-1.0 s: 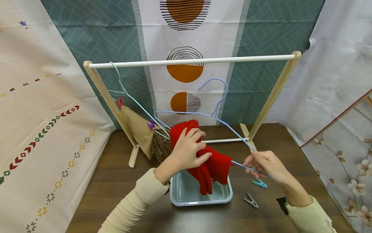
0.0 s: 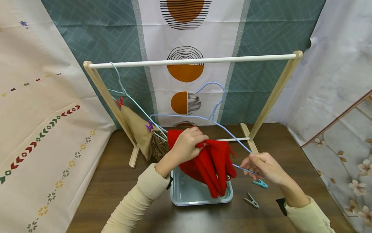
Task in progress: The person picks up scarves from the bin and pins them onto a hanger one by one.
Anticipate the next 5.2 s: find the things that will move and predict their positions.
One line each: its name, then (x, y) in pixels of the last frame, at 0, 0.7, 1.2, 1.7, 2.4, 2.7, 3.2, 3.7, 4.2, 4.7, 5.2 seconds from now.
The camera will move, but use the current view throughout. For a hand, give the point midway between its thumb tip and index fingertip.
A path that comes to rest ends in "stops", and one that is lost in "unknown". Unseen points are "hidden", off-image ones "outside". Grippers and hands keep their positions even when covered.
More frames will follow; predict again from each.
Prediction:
red scarf: (206, 162) (203, 154) (200, 153) (204, 152) (204, 157) (205, 160) (211, 159) (211, 155) (207, 157) (201, 151) (198, 152)
lavender-blue wire hanger: (211, 120) (218, 113) (219, 112) (215, 113) (207, 115) (206, 115) (214, 110) (221, 106) (224, 105) (222, 107) (219, 109)
left hand: (206, 142) (192, 132) (190, 134) (219, 166) (208, 140) (210, 125) (210, 134) (180, 132) (180, 133) (182, 116) (181, 121)
right hand: (244, 162) (247, 159) (247, 157) (242, 158) (237, 158) (239, 161) (247, 159) (254, 156) (256, 156) (253, 158) (255, 159)

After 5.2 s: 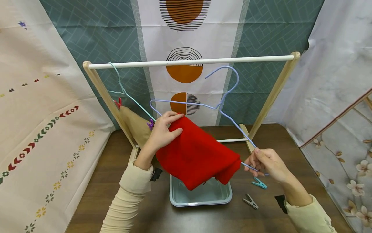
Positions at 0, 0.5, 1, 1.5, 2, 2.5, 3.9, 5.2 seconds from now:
red scarf: (198, 153) (204, 158) (200, 157) (195, 156) (193, 158) (196, 159) (204, 157) (205, 154)
lavender-blue wire hanger: (219, 109) (213, 112) (212, 111) (210, 113) (206, 113) (199, 118) (211, 109) (223, 106)
left hand: (181, 121) (191, 135) (212, 153) (218, 160) (218, 157) (212, 133) (170, 136) (181, 133)
right hand: (254, 160) (251, 160) (249, 159) (247, 160) (244, 161) (238, 163) (250, 157) (256, 154)

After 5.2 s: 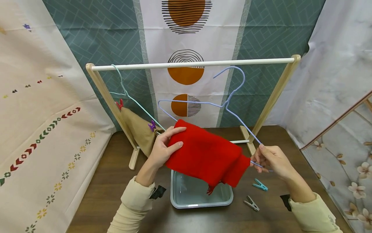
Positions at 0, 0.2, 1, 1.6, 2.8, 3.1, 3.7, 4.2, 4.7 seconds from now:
red scarf: (206, 155) (209, 156) (208, 158) (208, 164) (203, 162) (209, 166) (207, 163) (199, 162) (196, 161)
lavender-blue wire hanger: (224, 107) (224, 109) (220, 111) (213, 117) (208, 116) (209, 118) (211, 116) (206, 116) (203, 117)
left hand: (182, 134) (182, 139) (181, 135) (203, 148) (223, 158) (208, 153) (199, 153) (224, 160) (224, 159)
right hand: (257, 156) (259, 156) (259, 158) (255, 159) (250, 160) (252, 160) (252, 159) (243, 158) (240, 159)

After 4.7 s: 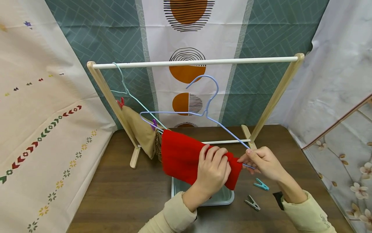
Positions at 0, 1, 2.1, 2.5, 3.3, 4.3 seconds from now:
red scarf: (198, 161) (206, 160) (205, 163) (204, 161) (206, 157) (213, 162)
lavender-blue wire hanger: (205, 116) (207, 113) (211, 117) (213, 116) (217, 118) (219, 116)
left hand: (226, 159) (213, 155) (174, 141) (174, 139) (180, 134) (164, 122)
right hand: (242, 158) (243, 158) (248, 159) (250, 158) (253, 161) (261, 155)

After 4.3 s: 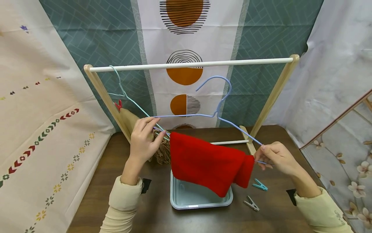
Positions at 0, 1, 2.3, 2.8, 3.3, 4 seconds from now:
red scarf: (210, 163) (213, 165) (211, 156) stops
lavender-blue wire hanger: (216, 117) (217, 120) (213, 108) stops
teal clothespin: (260, 186) (260, 186) (260, 186) (260, 186) (259, 183) (259, 175)
right hand: (258, 155) (262, 151) (261, 158) (256, 171) (253, 183) (255, 176)

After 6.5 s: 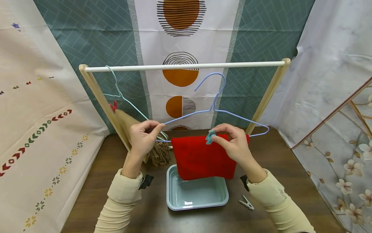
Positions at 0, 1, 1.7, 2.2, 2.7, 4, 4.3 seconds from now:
red scarf: (208, 157) (211, 154) (213, 160) (214, 158) (217, 156) (219, 160) (219, 161)
lavender-blue wire hanger: (213, 111) (216, 109) (219, 116) (221, 117) (223, 115) (226, 119) (225, 119)
teal clothespin: (210, 137) (181, 138) (182, 137) (182, 141) (182, 141) (184, 138) (186, 137)
left hand: (161, 126) (163, 127) (167, 131) (169, 132) (170, 132) (173, 134) (172, 134)
right hand: (209, 136) (177, 134) (180, 136) (179, 138) (178, 140) (181, 137) (184, 137)

